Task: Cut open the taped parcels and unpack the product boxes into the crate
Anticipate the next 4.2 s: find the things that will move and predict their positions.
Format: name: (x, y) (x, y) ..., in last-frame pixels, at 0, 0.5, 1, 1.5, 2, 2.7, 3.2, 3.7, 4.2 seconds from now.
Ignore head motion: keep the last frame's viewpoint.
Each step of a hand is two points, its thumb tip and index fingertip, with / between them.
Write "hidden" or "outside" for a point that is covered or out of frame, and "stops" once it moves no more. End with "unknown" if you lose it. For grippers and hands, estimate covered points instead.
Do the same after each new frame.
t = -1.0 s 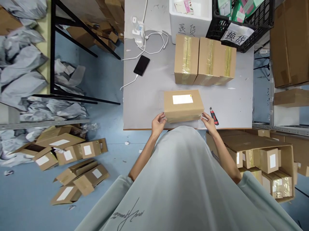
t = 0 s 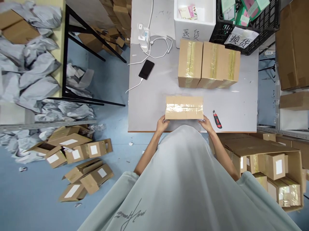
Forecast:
taped cardboard parcel with white label: (184, 108) (184, 111) (183, 109) (180, 110) (188, 115) (183, 112) (189, 111) (195, 111) (182, 114)
left hand: (169, 121)/(170, 115) (167, 113)/(168, 110) (168, 122)/(169, 119) (162, 109)/(162, 109) (167, 111)/(167, 112) (171, 113)/(170, 112) (171, 111)/(171, 114) (177, 112)/(177, 112) (163, 115)/(164, 113)
right hand: (197, 120)/(196, 116) (200, 113)/(198, 112) (197, 121)/(196, 120) (197, 111)/(197, 112) (207, 114)/(207, 117) (196, 115)/(195, 108) (207, 111)/(206, 109) (210, 112)/(211, 106) (198, 114)/(198, 113)

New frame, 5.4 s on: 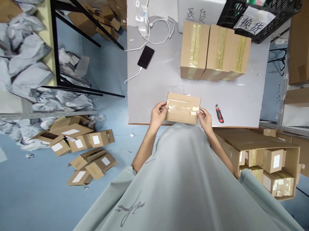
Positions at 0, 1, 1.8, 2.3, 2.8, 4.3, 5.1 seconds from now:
taped cardboard parcel with white label: (183, 108) (193, 110) (192, 109) (192, 109) (192, 109) (187, 108) (188, 108)
row of three taped cardboard parcels: (215, 52) (215, 52) (212, 60) (227, 63) (236, 61) (236, 56) (236, 56)
red and black utility knife: (219, 114) (219, 114) (219, 114) (219, 114) (219, 114) (184, 111) (181, 110)
left hand: (168, 106)/(168, 103) (174, 109)/(174, 108) (186, 61)/(178, 59) (203, 69)/(196, 65) (211, 72)/(205, 66) (178, 115)/(176, 100) (178, 115)/(175, 100)
right hand: (198, 110)/(196, 107) (212, 109)/(208, 104) unknown

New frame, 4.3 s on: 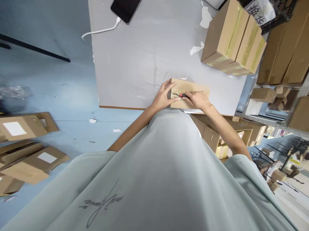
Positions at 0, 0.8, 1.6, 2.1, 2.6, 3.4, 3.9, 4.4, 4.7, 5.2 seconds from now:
taped cardboard parcel with white label: (188, 94) (189, 94) (191, 95) (180, 94) (202, 98) (204, 100) stops
red and black utility knife: (186, 97) (184, 96) (224, 102) (205, 100) (221, 101) (206, 105) (199, 107) (197, 106) stops
left hand: (180, 101)/(175, 83) (179, 101)/(174, 83) (181, 98)/(171, 82) (160, 93)/(150, 79) (188, 99)/(187, 83) (189, 93)/(191, 86) (192, 92)/(192, 91) stops
right hand: (183, 98)/(185, 96) (185, 95)/(184, 96) (219, 101)/(218, 102) (198, 96)/(200, 104) (217, 99)/(215, 102) (202, 107)/(202, 99) (198, 108)/(197, 99) (195, 108)/(196, 98) (196, 108)/(197, 99) (195, 110)/(196, 101)

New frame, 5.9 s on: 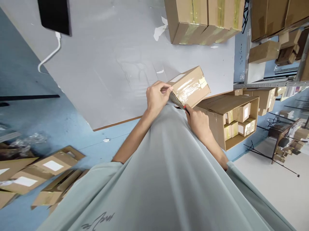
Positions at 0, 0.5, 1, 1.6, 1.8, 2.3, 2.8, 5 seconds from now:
taped cardboard parcel with white label: (189, 88) (193, 86) (192, 86) (191, 87) (192, 86) (190, 84) (190, 83) (178, 87)
red and black utility knife: (186, 108) (187, 103) (183, 100) (183, 106) (189, 107) (211, 88) (209, 83) (209, 86)
left hand: (172, 86)/(171, 89) (175, 84)/(176, 86) (181, 79)/(177, 76) (179, 79)/(177, 77) (179, 78)/(175, 74) (206, 91)/(205, 82) (203, 89)/(205, 80) (186, 106)/(184, 87)
right hand: (185, 110)/(185, 104) (187, 106)/(185, 103) (184, 102)/(183, 96) (185, 107)/(183, 100) (191, 109)/(189, 101) (212, 89)/(211, 82) (207, 83)/(208, 76) (204, 84)/(202, 89)

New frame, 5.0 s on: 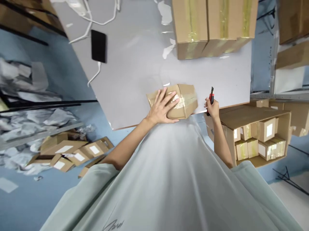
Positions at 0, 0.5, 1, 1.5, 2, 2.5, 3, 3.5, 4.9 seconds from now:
taped cardboard parcel with white label: (174, 101) (161, 97) (166, 95) (164, 96) (166, 97) (167, 97) (166, 97) (167, 96) (178, 89)
red and black utility knife: (211, 99) (189, 96) (158, 100) (156, 101) (156, 100) (199, 97) (199, 96) (200, 94) (203, 90)
left hand: (180, 120)/(181, 101) (146, 109)/(142, 98) (153, 108)/(147, 95) (154, 108)/(148, 95) (153, 109)/(147, 95) (153, 107)/(147, 96) (153, 103)/(145, 96) (153, 95)/(144, 94) (162, 98)/(160, 97)
right hand: (206, 97)/(205, 102) (186, 97)/(189, 103) (154, 101)/(159, 99) (151, 104)/(159, 100) (155, 101)/(157, 100) (189, 99)/(192, 96) (191, 97)/(192, 96) (186, 98)/(188, 97) (193, 92)/(199, 93)

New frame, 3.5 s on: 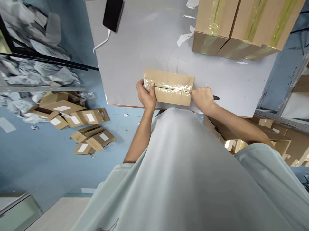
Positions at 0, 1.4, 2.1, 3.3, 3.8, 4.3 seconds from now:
taped cardboard parcel with white label: (169, 87) (182, 84) (163, 87) (165, 88) (167, 91) (173, 91)
red and black utility knife: (203, 96) (206, 93) (173, 94) (145, 92) (148, 101) (151, 107)
left hand: (154, 82)/(145, 79) (164, 89)/(162, 86) (147, 76)/(149, 70) (149, 78)/(151, 75) (149, 75)/(151, 75) (151, 76)/(153, 75)
right hand: (187, 95)/(190, 95) (195, 91)/(201, 95) (167, 96)/(173, 88) (143, 96)/(150, 95) (148, 104)/(151, 103) (154, 114)/(154, 112)

